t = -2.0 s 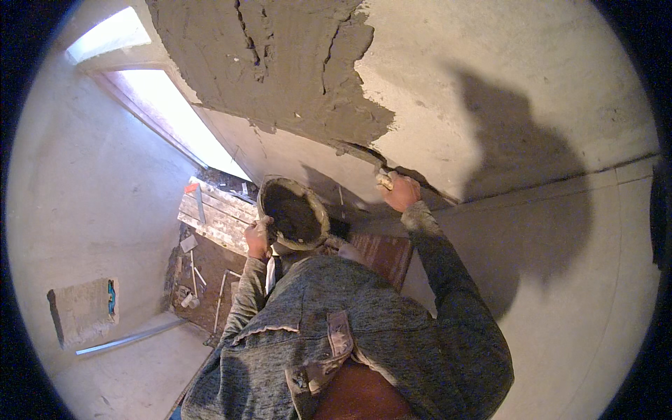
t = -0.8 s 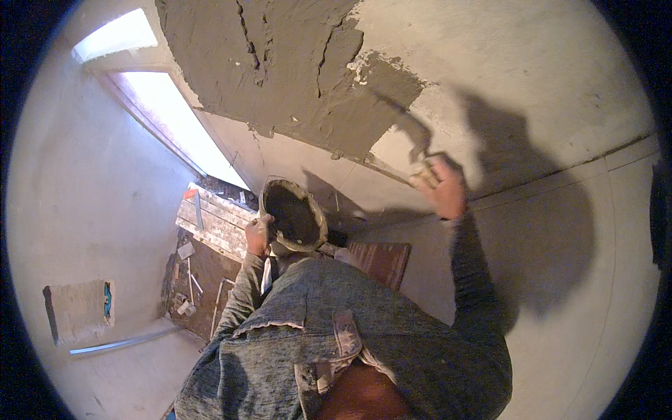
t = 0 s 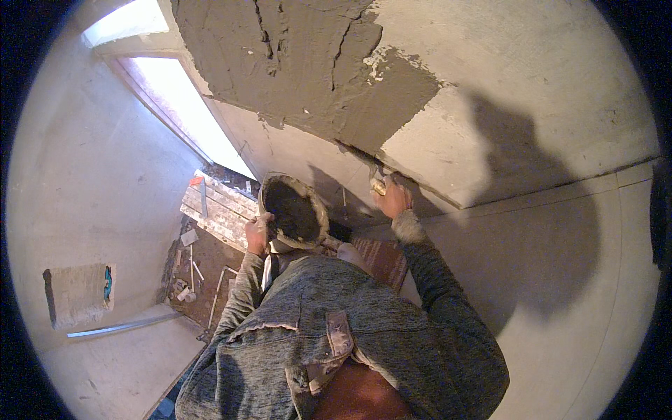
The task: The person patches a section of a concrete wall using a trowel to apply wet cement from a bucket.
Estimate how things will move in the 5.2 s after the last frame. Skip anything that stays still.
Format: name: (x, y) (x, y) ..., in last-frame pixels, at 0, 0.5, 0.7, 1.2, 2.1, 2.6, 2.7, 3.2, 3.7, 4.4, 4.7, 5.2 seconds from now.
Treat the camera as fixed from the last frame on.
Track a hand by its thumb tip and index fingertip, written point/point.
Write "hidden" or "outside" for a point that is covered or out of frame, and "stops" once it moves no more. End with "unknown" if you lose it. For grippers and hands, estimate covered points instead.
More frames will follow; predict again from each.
cement-coated black bucket: (293, 212) (296, 209) (296, 208) (298, 208) (310, 184) (319, 190) (318, 192) (314, 185) (317, 161) (326, 166) (322, 165) (312, 171)
wooden-handled trowel: (364, 160) (368, 145) (375, 128) (421, 66) (349, 177) (339, 206) (332, 212) (320, 210) (357, 152) (445, 22) (475, 10) outside
left hand: (270, 214)/(272, 220) (271, 211)/(274, 217) (271, 209)/(274, 216) (274, 206)/(275, 212) (292, 165)/(283, 169) (307, 166)/(295, 169) (307, 169)/(295, 171) (290, 162)/(280, 166) (278, 140)/(273, 147) (291, 148)/(286, 155) (290, 147)/(281, 157) (283, 153)/(275, 160)
right hand: (375, 194)/(386, 180) (380, 182)/(391, 171) (390, 166)/(403, 158) (446, 127)/(451, 127) (387, 194)/(384, 174) (365, 220)/(363, 201) (355, 227)/(353, 208) (342, 230)/(339, 210) (399, 192)/(402, 168) (492, 86)/(486, 94) (508, 96)/(508, 96) (510, 69)/(523, 70)

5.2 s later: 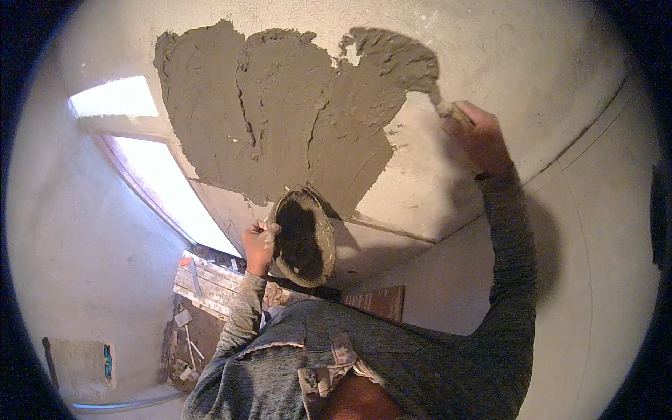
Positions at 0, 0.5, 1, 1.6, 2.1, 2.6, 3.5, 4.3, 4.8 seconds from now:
cement-coated black bucket: (302, 238) (298, 238) (295, 238) (293, 239) (290, 241) (285, 243) (281, 246) (276, 240) (268, 237)
wooden-handled trowel: (405, 63) (394, 107) (388, 113) (419, 67) (316, 231) (303, 255) (298, 270) (288, 264) (293, 237)
left hand: (276, 226)/(270, 233) (272, 227)/(267, 234) (271, 229)/(266, 235) (267, 227)/(261, 234) (268, 224)/(261, 230) (266, 231)/(258, 234) (267, 230)/(258, 232) (251, 234)/(246, 240) (240, 232)/(236, 238)
right hand: (442, 123)/(453, 118) (438, 152)/(443, 137) (436, 154)/(440, 140) (452, 132)/(455, 122) (346, 251)/(347, 231) (341, 266)/(332, 249) (314, 272)/(311, 255) (316, 282)/(317, 268) (326, 267)/(331, 251)

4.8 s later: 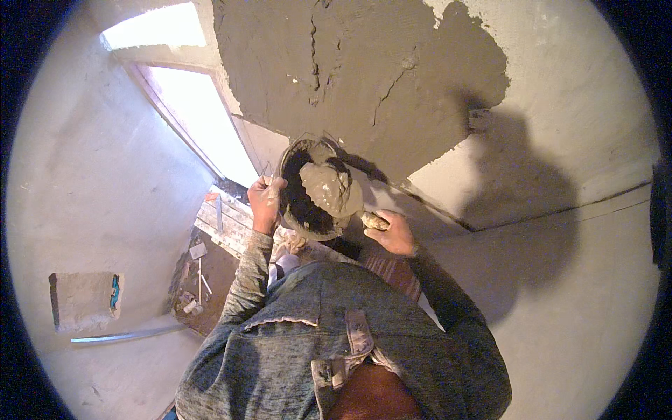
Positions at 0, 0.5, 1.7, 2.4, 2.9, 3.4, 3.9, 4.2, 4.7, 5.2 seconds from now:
cement-coated black bucket: (313, 190) (321, 180) (320, 174) (315, 176) (301, 188) (299, 189) (304, 193) (306, 191) (307, 189) (318, 191)
wooden-handled trowel: (338, 194) (382, 113) (469, 58) (461, 101) (368, 159) (410, 125) (462, 100) (449, 82) (507, 44) (504, 75)
left hand: (283, 180)/(278, 186) (287, 171)/(285, 176) (290, 162)/(285, 169) (288, 166)/(282, 175) (276, 181)/(271, 188) (272, 182)/(269, 189) (278, 183)/(273, 190) (280, 181)/(275, 189) (281, 177)/(278, 185) (291, 178)/(288, 183)
right hand: (367, 233)/(374, 216) (403, 163)/(402, 165) (491, 116)/(494, 106) (463, 152)/(468, 136) (379, 192)/(390, 181) (422, 174)/(426, 163) (479, 163)/(497, 150) (466, 145)/(484, 127) (525, 131)/(532, 118) (537, 139)/(543, 132)

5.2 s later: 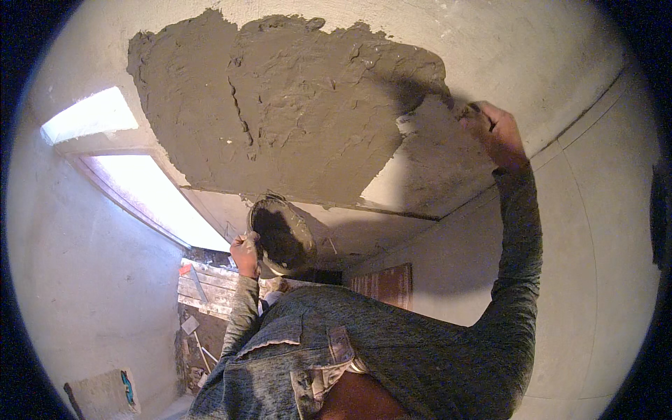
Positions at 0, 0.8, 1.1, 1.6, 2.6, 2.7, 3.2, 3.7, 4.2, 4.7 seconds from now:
cement-coated black bucket: (281, 236) (281, 239) (280, 239) (281, 243) (280, 248) (280, 249) (283, 247) (287, 246) (278, 255) (274, 252)
wooden-handled trowel: (417, 73) (383, 17) (460, 24) (397, 131) (408, 143) (427, 143) (366, 187) (305, 246) (298, 261) (295, 230)
left hand: (253, 233)/(252, 239) (255, 237)/(254, 244) (254, 235)/(254, 243) (255, 240)/(253, 248) (252, 246)/(252, 254) (253, 246)/(252, 254) (256, 243)/(255, 251) (265, 240)/(260, 247) (259, 243)/(251, 250) (257, 239)/(248, 247)
right hand: (464, 121)/(468, 112) (458, 57)/(465, 51) (514, 93)/(519, 83) (444, 182)/(453, 160) (436, 188)/(440, 169) (448, 188)/(455, 171) (389, 235)/(392, 217) (324, 259)/(320, 243) (320, 268)/(308, 253) (339, 234)/(332, 219)

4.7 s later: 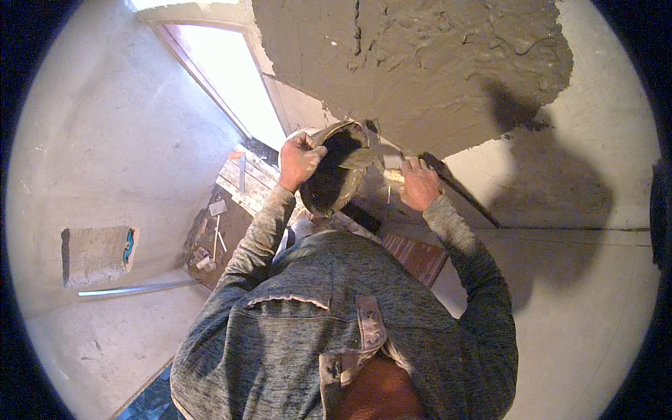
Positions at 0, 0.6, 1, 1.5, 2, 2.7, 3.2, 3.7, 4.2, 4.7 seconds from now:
cement-coated black bucket: (333, 170) (334, 174) (328, 175) (330, 168) (341, 170) (345, 163) (349, 160) (349, 161) (349, 161) (338, 166)
wooden-handled trowel: (363, 160) (347, 191) (333, 203) (333, 188) (366, 177) (402, 131) (442, 123) (427, 136) (451, 115) (397, 138)
left hand: (322, 150)/(309, 154) (328, 150)/(317, 151) (313, 156)/(304, 156) (305, 154)/(297, 159) (315, 156)/(309, 161) (322, 147)/(317, 154) (326, 145)/(321, 152) (328, 145)/(324, 152) (329, 146)/(323, 153) (318, 153)/(312, 159)
right hand: (405, 186)/(405, 167) (372, 191)/(368, 175) (343, 210)/(346, 191) (356, 215)/(358, 201) (386, 214)/(394, 199) (415, 167)/(415, 169) (450, 170)/(450, 170) (433, 175)/(447, 168) (452, 175)/(469, 164) (402, 175)/(418, 166)

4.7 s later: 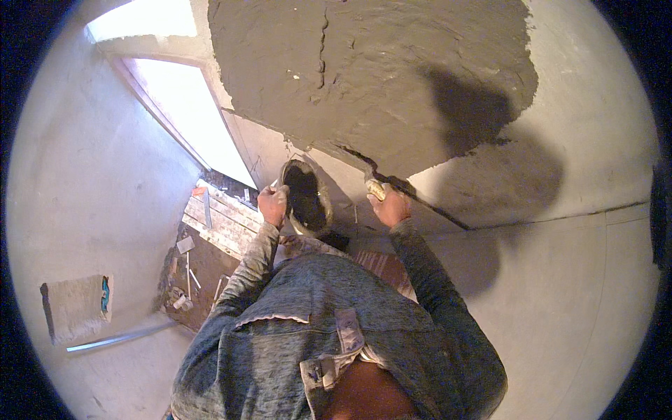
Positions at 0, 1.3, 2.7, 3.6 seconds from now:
wooden-handled trowel: (361, 164) (346, 160) (372, 165) (401, 167)
right hand: (370, 199)/(385, 187) (352, 189)/(366, 181) (383, 209)/(399, 194) (407, 212)/(421, 201)

